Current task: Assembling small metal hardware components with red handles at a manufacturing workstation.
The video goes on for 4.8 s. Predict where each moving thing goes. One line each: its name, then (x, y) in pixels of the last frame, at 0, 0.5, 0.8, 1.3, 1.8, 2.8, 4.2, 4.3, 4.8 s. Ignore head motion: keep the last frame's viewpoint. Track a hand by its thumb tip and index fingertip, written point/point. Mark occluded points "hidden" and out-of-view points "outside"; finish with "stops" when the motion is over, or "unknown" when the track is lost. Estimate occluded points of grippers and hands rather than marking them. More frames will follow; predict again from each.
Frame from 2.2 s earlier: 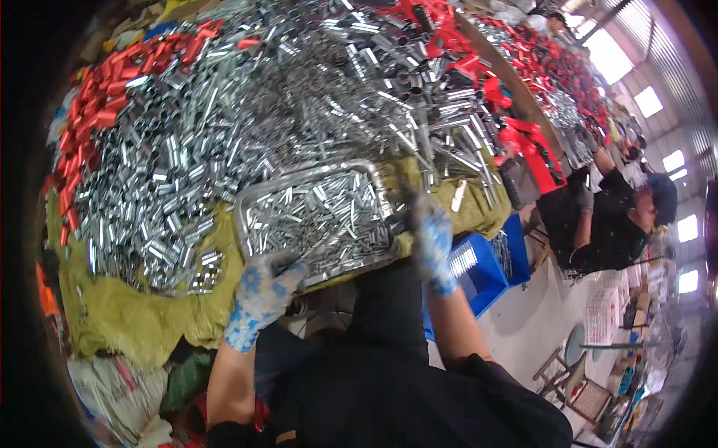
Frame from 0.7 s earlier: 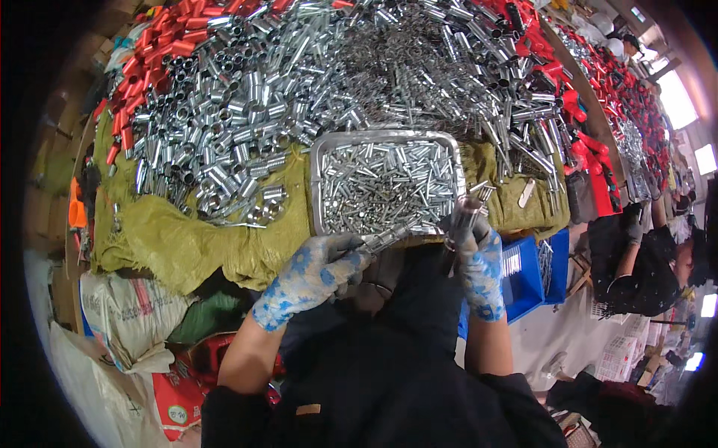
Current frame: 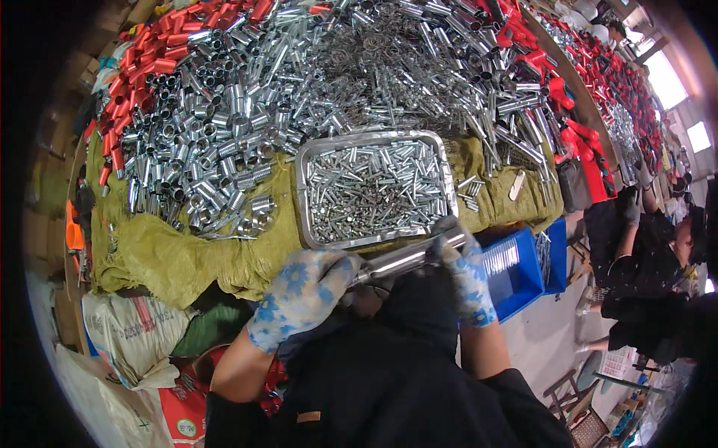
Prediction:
steel tool barrel tube: (408, 259) (389, 249) (373, 213) (367, 213) (394, 237) (400, 229) (384, 224) (384, 227) (383, 232)
left hand: (363, 276)/(358, 256) (375, 264)/(383, 248) (360, 237)/(363, 226) (357, 235)/(358, 224) (380, 265)/(379, 253) (322, 209)/(313, 185) (378, 230)/(362, 222) (379, 230)/(361, 227) (401, 241)/(386, 210)
right hand: (437, 240)/(437, 230) (412, 229)/(411, 219) (415, 187)/(422, 185) (386, 218)/(390, 211) (399, 235)/(396, 223) (405, 219)/(386, 226) (401, 227)/(380, 196) (399, 229)/(379, 194) (399, 230)/(370, 201)

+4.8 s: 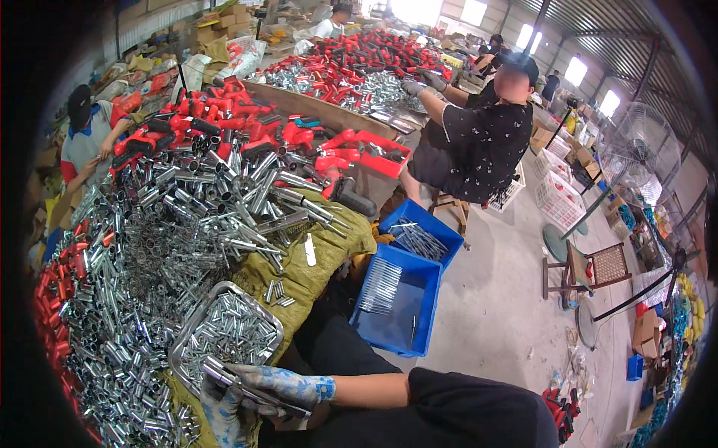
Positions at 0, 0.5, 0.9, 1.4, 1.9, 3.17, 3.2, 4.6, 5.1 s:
steel tool barrel tube: (238, 383) (244, 356) (244, 361) (258, 362) (258, 363) (255, 359) (251, 352) (282, 284) (281, 288)
left hand: (237, 387)/(229, 368) (225, 380)/(217, 373) (227, 386)/(215, 368) (223, 379)/(209, 365) (249, 382)/(245, 375) (263, 379)/(238, 364) (263, 377)/(237, 368) (120, 265)/(114, 263) (88, 267)/(78, 270)
right hand: (244, 374)/(223, 366) (244, 361)/(238, 343) (245, 363)/(240, 351) (260, 348)/(256, 366) (262, 345)/(247, 367) (262, 347)/(252, 370) (262, 344)/(252, 360) (293, 271)/(274, 289) (289, 277)/(270, 296)

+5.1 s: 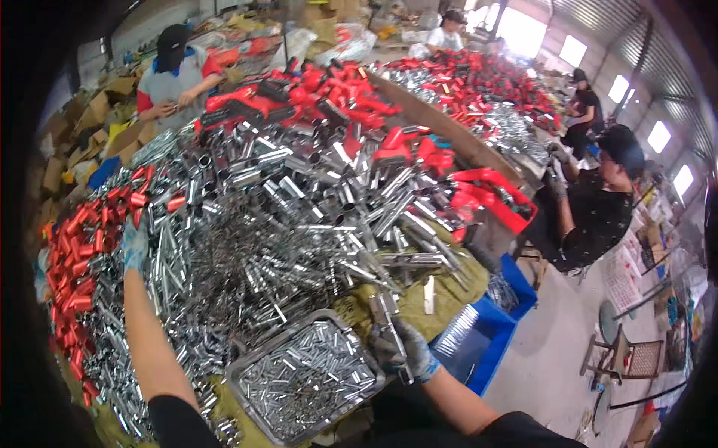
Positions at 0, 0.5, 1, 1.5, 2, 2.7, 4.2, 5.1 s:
steel tool barrel tube: (389, 325) (389, 327) (379, 400) (351, 447) (355, 446) outside (422, 367) (396, 351)
red metal sleeve: hidden (260, 378) (301, 413) outside outside (313, 432) (413, 340) (383, 332)
left hand: (146, 214)/(133, 211) (254, 374)/(243, 351) (295, 423)/(293, 404) outside/(291, 442) outside outside/(298, 422) (357, 269)/(347, 255) (385, 159)/(389, 143)
right hand: (401, 316)/(375, 330) (399, 313)/(376, 331) (389, 390)/(366, 409) outside outside outside/(335, 447) (422, 340)/(403, 346) (383, 340)/(377, 327)

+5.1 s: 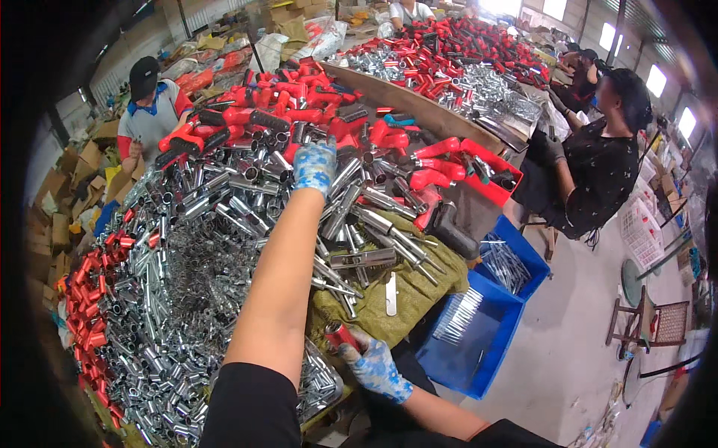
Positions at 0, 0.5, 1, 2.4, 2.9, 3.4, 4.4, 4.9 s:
steel tool barrel tube: (357, 356) hidden hidden outside outside outside outside outside
red metal sleeve: (341, 338) (345, 327) (326, 390) outside outside outside (306, 437) (325, 422)
red and black pistol-grip handle: hidden (275, 242) (247, 384) (229, 419) outside outside (227, 393) (275, 383)
left hand: (326, 156)/(328, 138) (241, 235)/(241, 222) (220, 393)/(228, 370) (242, 421)/(220, 410) outside outside/(222, 431) (248, 419)/(249, 391) (265, 416)/(231, 389)
right hand: (338, 347)/(338, 333) (343, 335)/(341, 331) (321, 405)/(325, 384) outside (308, 447)/outside outside outside (305, 438)/(319, 430)

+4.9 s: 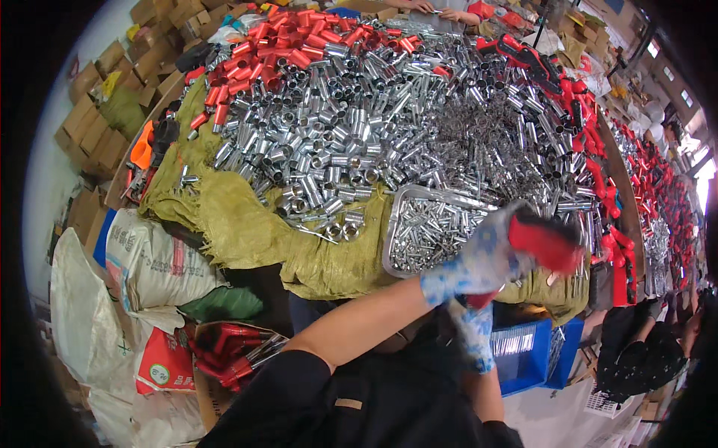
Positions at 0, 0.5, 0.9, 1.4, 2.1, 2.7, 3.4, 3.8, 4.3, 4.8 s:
steel tool barrel tube: (468, 320) (477, 308) (483, 279) (488, 286) (498, 302) (508, 303) (429, 322) hidden hidden hidden
red metal sleeve: (480, 299) (518, 312) (525, 316) (525, 322) (532, 326) (546, 316) (461, 325) hidden hidden hidden
red and black pistol-grip handle: (541, 240) (559, 326) (547, 350) (545, 360) (553, 353) (576, 340) (509, 340) (421, 320) (398, 318) hidden
ribbed steel end cap: hidden hidden hidden hidden (456, 276) (466, 283) (401, 318) hidden hidden hidden
left hand: (531, 249)/(527, 212) (408, 173)/(411, 161) (447, 252)/(446, 246) (397, 175)/(390, 165) (457, 286)/(463, 263) (457, 308)/(483, 262) (402, 323)/(405, 318) (380, 291)/(380, 281) (375, 286)/(374, 276) (421, 347)/(419, 328)
right hand: (449, 297)/(455, 301) (497, 301)/(472, 289) (510, 292)/(486, 267) (505, 292)/(489, 268) (479, 299)/(485, 283) (491, 297)/(492, 287) (509, 336)/(492, 328) (418, 333)/(416, 320) (396, 327)/(400, 313) (412, 307)/(412, 302)

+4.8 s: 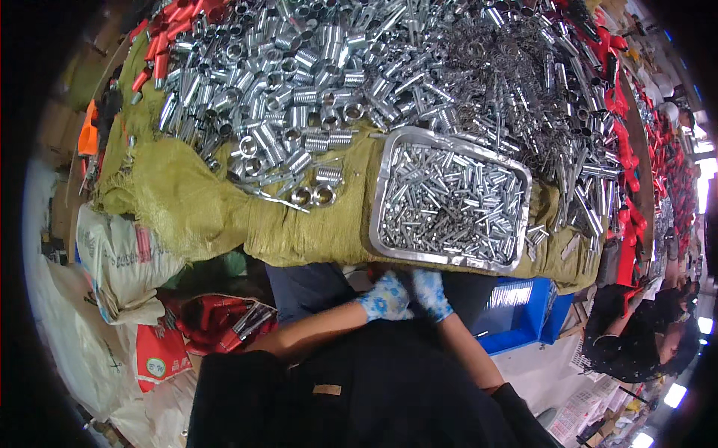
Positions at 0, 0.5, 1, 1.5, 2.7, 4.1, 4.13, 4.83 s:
left hand: (417, 309)/(414, 285) (399, 298)/(399, 276) (381, 296)/(385, 276) (383, 292)/(386, 271) (400, 293)/(399, 271) (407, 287)/(403, 264) stops
right hand: (406, 263)/(406, 255) (375, 270)/(379, 250) (372, 264)/(381, 249) (368, 267)/(377, 258) (378, 271)/(386, 258) (380, 265)/(391, 247) stops

